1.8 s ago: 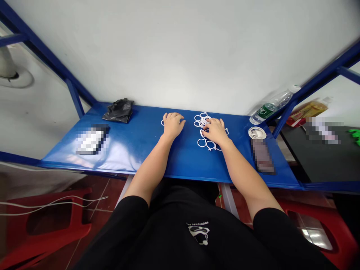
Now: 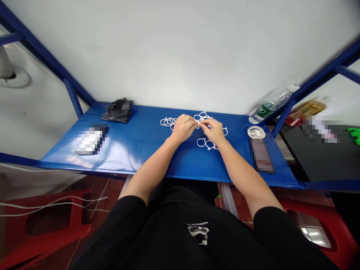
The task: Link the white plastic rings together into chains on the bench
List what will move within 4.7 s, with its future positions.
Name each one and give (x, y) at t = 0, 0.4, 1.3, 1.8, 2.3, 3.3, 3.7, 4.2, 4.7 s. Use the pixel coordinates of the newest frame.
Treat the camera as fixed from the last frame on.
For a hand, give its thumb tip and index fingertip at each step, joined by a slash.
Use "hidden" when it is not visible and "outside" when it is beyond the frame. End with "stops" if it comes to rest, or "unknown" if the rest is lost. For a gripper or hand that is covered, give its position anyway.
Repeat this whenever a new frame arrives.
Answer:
white plastic ring: (198, 125) (199, 125) (180, 121) (177, 121) (177, 121) (177, 121) (177, 121) hidden hidden
white plastic ring: (201, 143) (201, 143) (201, 143) (198, 132) (197, 131) (198, 129) (197, 130) (196, 128) (187, 121)
left hand: (198, 123)/(197, 125) (198, 123)/(198, 125) (178, 120)/(180, 119) (200, 135)/(203, 131) (197, 128)/(200, 131) (196, 127)/(197, 128) (196, 127)/(197, 129) (197, 125)/(196, 126) (188, 121)/(189, 122)
right hand: (200, 124)/(199, 125) (201, 124)/(200, 126) (207, 137)/(203, 138) (202, 134)/(204, 134) (200, 129)/(200, 128) (199, 126)/(198, 127) (199, 128)/(198, 128) (198, 125)/(197, 125) (201, 131)/(204, 132)

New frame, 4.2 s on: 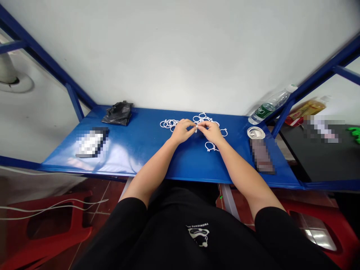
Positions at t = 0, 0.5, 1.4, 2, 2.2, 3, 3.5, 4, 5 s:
white plastic ring: (196, 129) (186, 123) hidden hidden hidden hidden hidden hidden hidden
white plastic ring: hidden hidden (205, 133) (201, 131) (200, 132) (198, 128) (198, 131) (196, 129) (197, 127)
left hand: (196, 127)/(196, 127) (188, 123)/(189, 124) (194, 131)/(196, 128) (197, 130)/(200, 129) (199, 130)/(201, 129) (199, 127)/(199, 123) (199, 127)/(197, 129) (196, 124)/(196, 126) (195, 130)/(197, 129)
right hand: (198, 126)/(197, 127) (201, 133)/(204, 133) (207, 134)/(206, 134) (202, 128)/(199, 126) (200, 130)/(199, 127) (200, 127)/(199, 130) (200, 128)/(200, 130) (201, 126)/(199, 128) (198, 127)/(197, 127)

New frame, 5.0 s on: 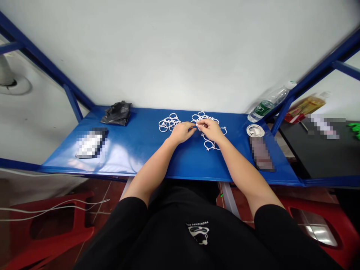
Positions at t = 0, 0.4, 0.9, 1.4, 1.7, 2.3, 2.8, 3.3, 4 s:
white plastic ring: (196, 126) (197, 128) (196, 128) (179, 114) hidden hidden hidden hidden hidden
white plastic ring: (206, 137) (206, 137) (206, 137) (206, 137) (207, 135) (198, 129) (198, 132) (197, 132) (172, 117)
left hand: (195, 129)/(196, 128) (195, 126)/(195, 127) (194, 126)/(194, 127) (181, 115)/(181, 114) (183, 117)/(184, 115) (197, 126)/(197, 127) (197, 128)/(197, 130) (197, 128)/(197, 130) (176, 115)/(174, 120)
right hand: (197, 126)/(196, 126) (196, 125)/(195, 125) (195, 125)/(195, 125) (204, 130)/(202, 129) (203, 132)/(203, 133) (198, 125)/(199, 124) (197, 126)/(198, 127) (196, 129)/(198, 128) (208, 142)/(205, 140)

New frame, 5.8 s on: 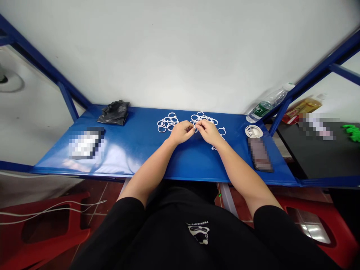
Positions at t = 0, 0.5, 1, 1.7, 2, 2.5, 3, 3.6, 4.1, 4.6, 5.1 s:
white plastic ring: (196, 128) (195, 127) (195, 128) (197, 129) (186, 118) hidden hidden hidden hidden hidden hidden
white plastic ring: hidden hidden hidden hidden (220, 139) (220, 139) (201, 132) (197, 131) (197, 131) (184, 116) hidden
white plastic ring: (215, 146) (215, 146) (215, 146) (215, 146) (215, 146) (215, 146) hidden hidden hidden (215, 138) (210, 135)
left hand: (195, 128)/(193, 130) (196, 127)/(195, 126) (196, 126)/(195, 127) (195, 126)/(195, 128) (183, 116)/(183, 118) (174, 113)/(170, 106) (195, 127)/(196, 125) (196, 128)/(197, 130) (197, 127)/(196, 130) (182, 115)/(182, 115) (193, 126)/(194, 124)
right hand: (197, 125)/(195, 128) (197, 125)/(192, 126) (197, 125)/(192, 125) (197, 125)/(194, 126) (206, 130)/(206, 129) (217, 141)/(214, 138) (203, 130)/(203, 132) (199, 128)/(198, 130) (199, 128)/(198, 129) (215, 131)/(216, 131) (206, 133)/(207, 134)

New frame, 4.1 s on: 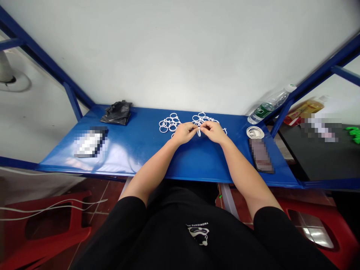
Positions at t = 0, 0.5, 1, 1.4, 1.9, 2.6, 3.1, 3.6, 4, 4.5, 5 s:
white plastic ring: (199, 132) (186, 117) hidden hidden hidden hidden hidden hidden hidden hidden hidden
white plastic ring: hidden (216, 138) (211, 136) (200, 128) (201, 128) (199, 125) (175, 119) hidden hidden hidden hidden
white plastic ring: (223, 132) (223, 132) (223, 132) (223, 132) (223, 132) (223, 132) (223, 132) (205, 130) (199, 130) (196, 127) (197, 130)
left hand: (198, 128)/(197, 131) (184, 115)/(184, 116) (195, 126)/(195, 125) (198, 128)/(198, 129) (197, 127)/(197, 129) (196, 125)/(196, 124) (175, 121)/(175, 119) (194, 125)/(194, 122) (199, 127)/(197, 130) (198, 128)/(192, 133) (196, 127)/(196, 127)
right hand: (200, 128)/(200, 130) (216, 132)/(218, 132) (207, 134)/(208, 135) (201, 127)/(199, 127) (201, 127)/(200, 128) (201, 125)/(201, 122) (222, 123)/(226, 124) (203, 125)/(204, 123) (199, 124)/(200, 122) (199, 126)/(197, 126) (199, 127)/(198, 128)

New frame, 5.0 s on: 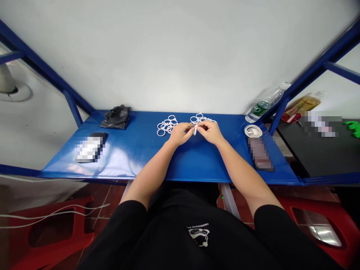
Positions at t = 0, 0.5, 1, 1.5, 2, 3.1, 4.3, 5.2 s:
white plastic ring: (195, 130) (196, 131) (194, 128) (172, 121) hidden hidden hidden hidden
white plastic ring: hidden hidden hidden (208, 124) (208, 125) (196, 131) (193, 125) hidden
left hand: (194, 128)/(194, 128) (194, 129)/(194, 131) (193, 127)/(194, 126) (174, 121)/(175, 120) (181, 122)/(182, 122) (194, 130)/(194, 131) (191, 124)/(191, 124) (181, 122)/(178, 124)
right hand: (197, 127)/(196, 128) (197, 128)/(195, 130) (195, 126)/(195, 127) (211, 122)/(210, 119) (208, 123)/(206, 123) (196, 130)/(193, 127) (198, 124)/(196, 122) (211, 118)/(211, 117)

